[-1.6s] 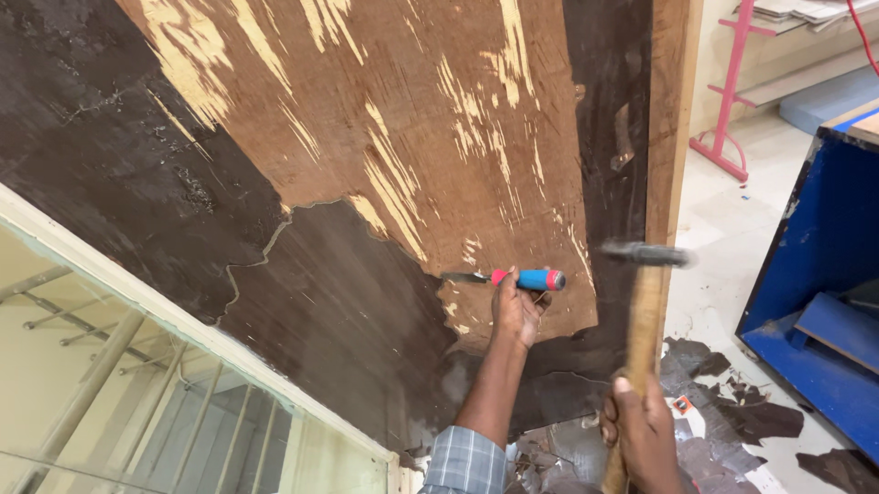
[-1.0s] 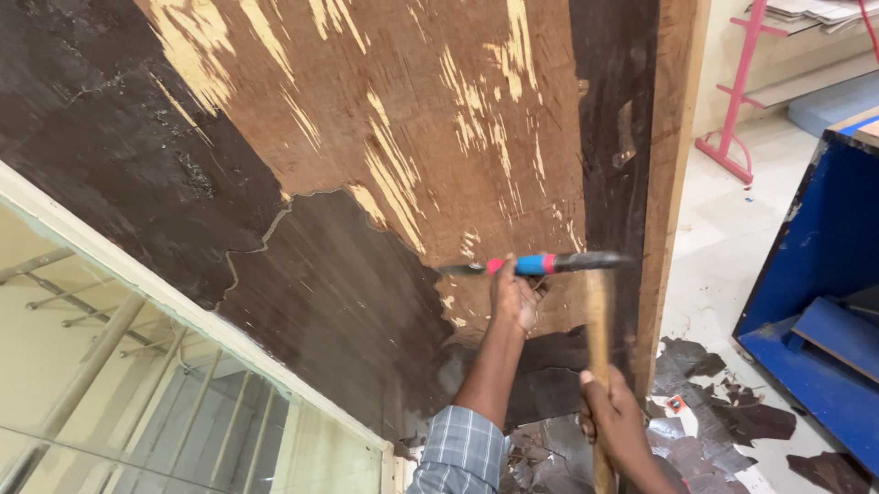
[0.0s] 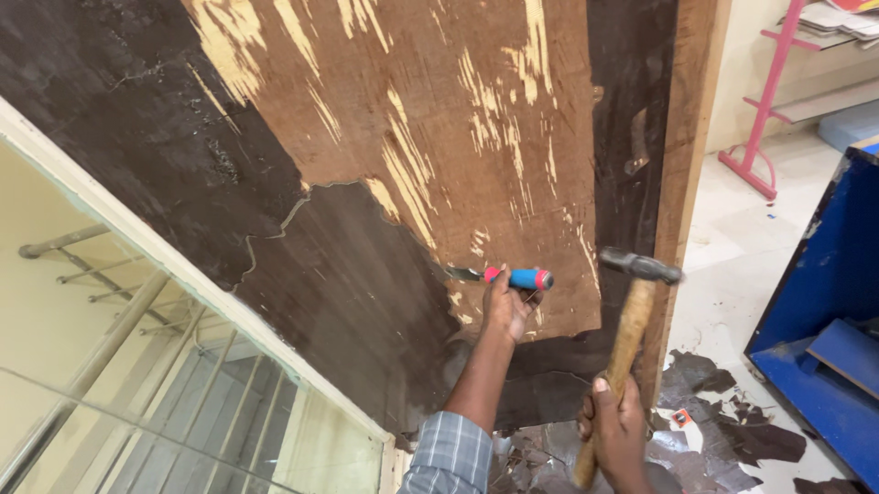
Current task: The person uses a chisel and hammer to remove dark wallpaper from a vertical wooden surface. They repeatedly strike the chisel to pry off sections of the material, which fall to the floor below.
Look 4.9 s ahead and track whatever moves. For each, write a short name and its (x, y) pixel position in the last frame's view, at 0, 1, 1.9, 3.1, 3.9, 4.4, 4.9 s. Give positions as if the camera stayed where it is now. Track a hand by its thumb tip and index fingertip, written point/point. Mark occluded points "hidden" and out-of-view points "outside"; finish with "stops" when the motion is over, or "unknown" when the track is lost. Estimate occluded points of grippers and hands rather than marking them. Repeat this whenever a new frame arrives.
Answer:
chisel with blue and red handle: (500, 277) (444, 422) (525, 428) (500, 318) (504, 302) (502, 299) (502, 292)
ball-peen hammer with wooden handle: (621, 357) (559, 407) (570, 427) (628, 419) (653, 404) (626, 410) (640, 393)
left hand: (502, 265)/(520, 269) (444, 415)/(450, 414) (508, 470)/(503, 435) (511, 326)/(517, 317) (518, 306)/(524, 299) (514, 304)/(522, 296) (514, 295)/(523, 285)
right hand: (590, 382)/(589, 388) (546, 457)/(559, 455) outside/(571, 474) (630, 478)/(636, 452) (621, 447)/(623, 433) (600, 456)/(605, 441) (605, 421)/(607, 422)

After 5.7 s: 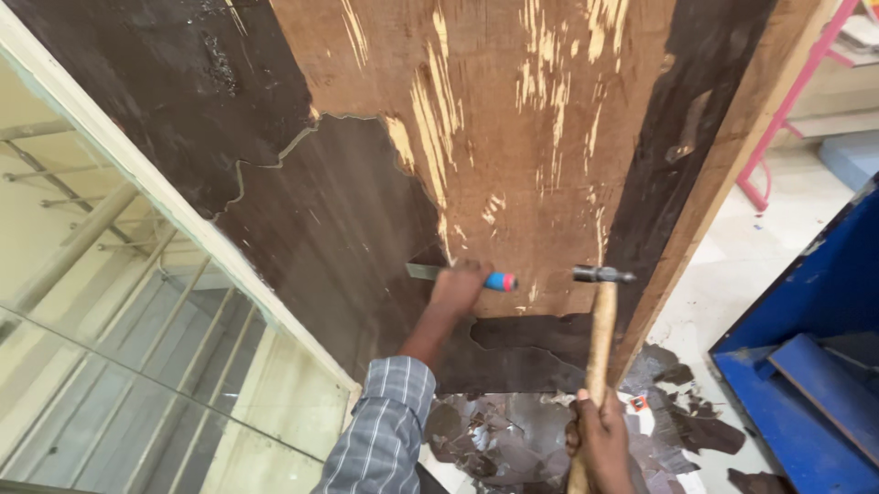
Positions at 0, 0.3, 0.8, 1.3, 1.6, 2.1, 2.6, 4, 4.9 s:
chisel with blue and red handle: (463, 276) (499, 275) (504, 269) (503, 269) (501, 267) (501, 267) (476, 254) (495, 273) (496, 267)
ball-peen hammer with wooden handle: (597, 365) (601, 375) (615, 379) (676, 381) (670, 379) (594, 384) (568, 367) (640, 379) (587, 379)
left hand: (478, 278)/(484, 273) (510, 284)/(518, 275) (518, 276)/(525, 272) (518, 277)/(525, 272) (515, 273)/(521, 268) (515, 272)/(523, 267) (498, 257)/(507, 249) (507, 281)/(516, 274) (508, 275)/(518, 268)
right hand: (580, 394)/(583, 398) (585, 402)/(583, 408) (600, 410)/(599, 415) (648, 410)/(645, 405) (645, 410)/(642, 406) (575, 407)/(577, 410) (562, 390)/(565, 395) (619, 412)/(615, 410) (568, 413)/(571, 404)

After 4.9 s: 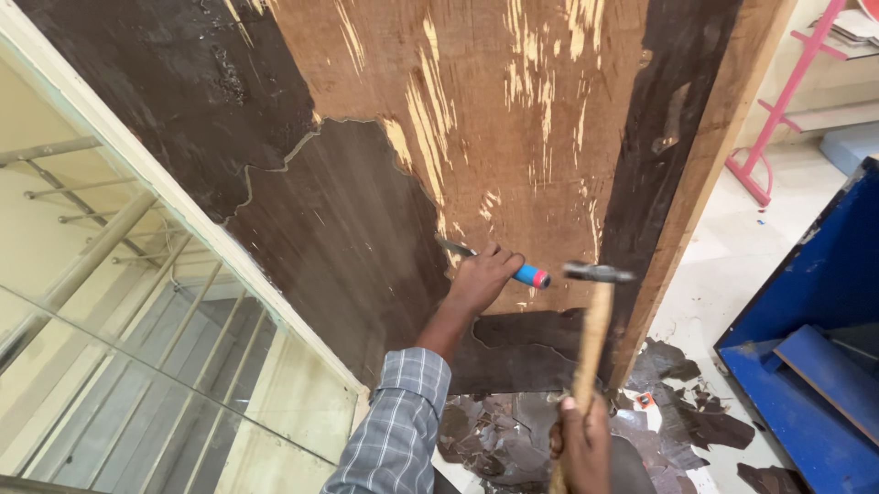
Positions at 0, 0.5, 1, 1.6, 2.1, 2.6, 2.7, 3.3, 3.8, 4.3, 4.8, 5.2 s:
chisel with blue and red handle: (496, 262) (498, 258) (449, 274) (506, 232) (500, 215) (500, 206) (500, 205) (497, 202) (500, 199) (464, 244) (426, 229) (472, 206)
ball-peen hammer with wooden handle: (586, 368) (615, 357) (595, 363) (605, 349) (623, 342) (648, 336) (655, 329) (650, 291) (628, 287) (585, 312) (580, 318) (584, 323)
left hand: (507, 270)/(517, 262) (510, 262)/(519, 255) (466, 279)/(473, 270) (521, 245)/(530, 235) (516, 222)/(526, 209) (513, 210)/(524, 196) (514, 209)/(524, 196) (510, 200)/(520, 186) (511, 201)/(517, 189) (471, 249)/(479, 236) (443, 244)/(452, 225) (490, 218)/(500, 205)
right hand: (569, 401)/(572, 393) (592, 392)/(594, 385) (578, 392)/(579, 390) (587, 390)/(587, 381) (605, 380)/(603, 372) (626, 374)/(623, 363) (633, 369)/(628, 360) (613, 329)/(615, 331) (604, 318)/(611, 320) (572, 339)/(573, 335) (566, 357)/(568, 348) (573, 360)/(576, 348)

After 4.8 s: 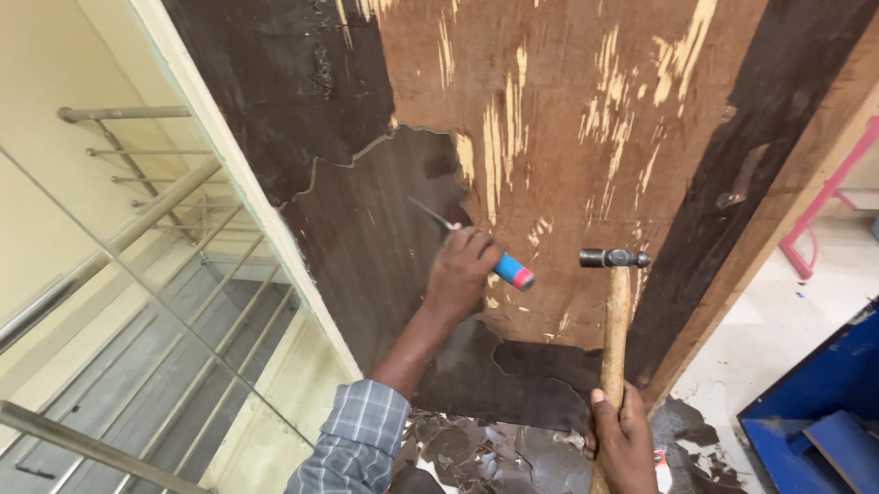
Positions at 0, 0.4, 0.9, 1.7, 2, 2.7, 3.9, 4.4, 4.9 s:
chisel with blue and red handle: (475, 246) (523, 230) (531, 218) (513, 217) (507, 220) (501, 211) hidden hidden (448, 182)
ball-peen hammer with wooden handle: (614, 357) (618, 362) (682, 352) (623, 332) (603, 346) (610, 349) hidden hidden (596, 380)
left hand: (490, 262)/(502, 246) (539, 244)/(552, 233) (548, 226)/(560, 219) (528, 220)/(538, 209) (522, 225)/(532, 215) (518, 218)/(525, 205) unknown
right hand: (595, 394)/(597, 385) (603, 398)/(605, 386) (653, 386)/(652, 383) (605, 361)/(607, 356) (588, 368)/(591, 370) (588, 381)/(590, 377) unknown

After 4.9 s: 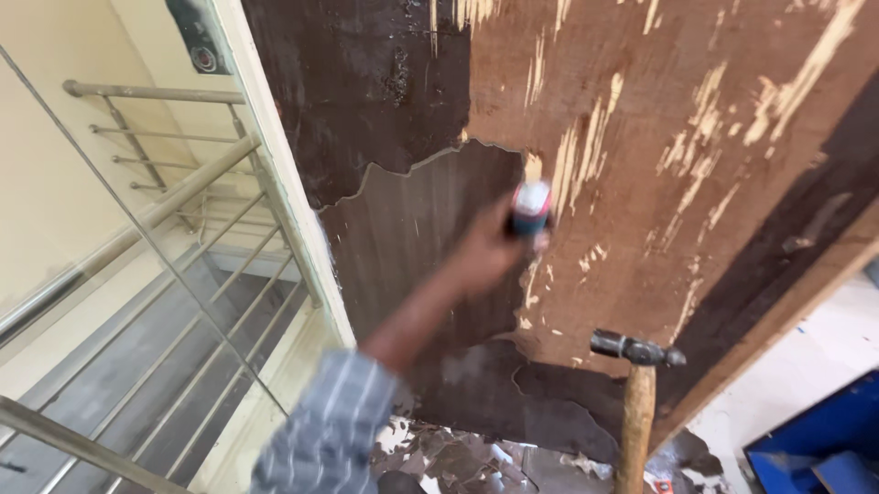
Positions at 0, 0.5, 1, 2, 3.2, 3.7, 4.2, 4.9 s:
chisel with blue and red handle: (525, 220) (543, 127) (548, 142) (575, 103) (580, 97) (575, 109) (576, 108) (585, 103)
ball-peen hammer with wooden handle: (637, 423) (674, 418) (719, 327) (846, 199) outside (816, 203) (855, 173) (820, 186)
left hand: (544, 244)/(544, 213) (560, 145)/(567, 79) (568, 156)/(578, 94) (589, 126)/(603, 61) (595, 121)/(613, 48) (594, 132)/(613, 68) (593, 135)/(615, 66) (597, 128)/(617, 64)
right hand: (583, 471)/(596, 458) outside/(686, 480) (700, 428)/(738, 390) (746, 307)/(813, 278) outside (787, 281)/(819, 275) (828, 260)/(850, 261) (808, 255)/(834, 260)

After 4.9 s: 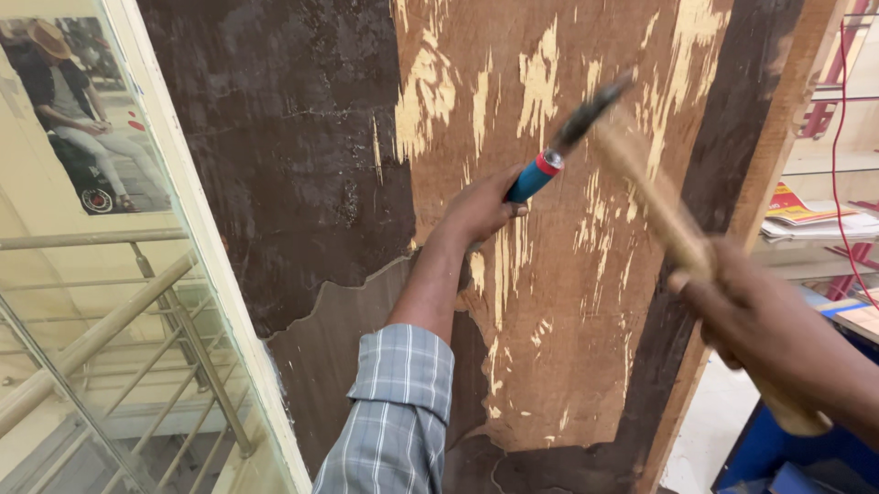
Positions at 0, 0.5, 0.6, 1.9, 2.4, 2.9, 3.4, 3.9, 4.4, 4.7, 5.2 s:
chisel with blue and red handle: (512, 196) (509, 199) (511, 198) (505, 210) (506, 212) (505, 213) (505, 213) (503, 214) (507, 212) (508, 213) (499, 216)
ball-peen hammer with wooden handle: (676, 228) (673, 235) (716, 192) (704, 220) (733, 185) (724, 184) (723, 202) (684, 248) (649, 267) (730, 188) (672, 240)
left hand: (525, 212)/(527, 169) (524, 213)/(524, 171) (524, 214)/(522, 172) (517, 223)/(515, 185) (519, 224)/(516, 187) (519, 225)/(517, 189) (518, 223)/(515, 187) (517, 227)/(513, 190) (521, 223)/(516, 186) (520, 226)/(515, 193) (513, 226)/(506, 186)
right hand: (685, 270)/(699, 271) (669, 281)/(694, 286) (710, 242)/(720, 250) (703, 265)/(713, 267) (720, 240)/(736, 246) (707, 254)/(729, 244) (692, 257)/(713, 258) (674, 281)/(687, 279) (648, 291)/(664, 285) (699, 247)/(711, 246) (658, 296)/(670, 282)

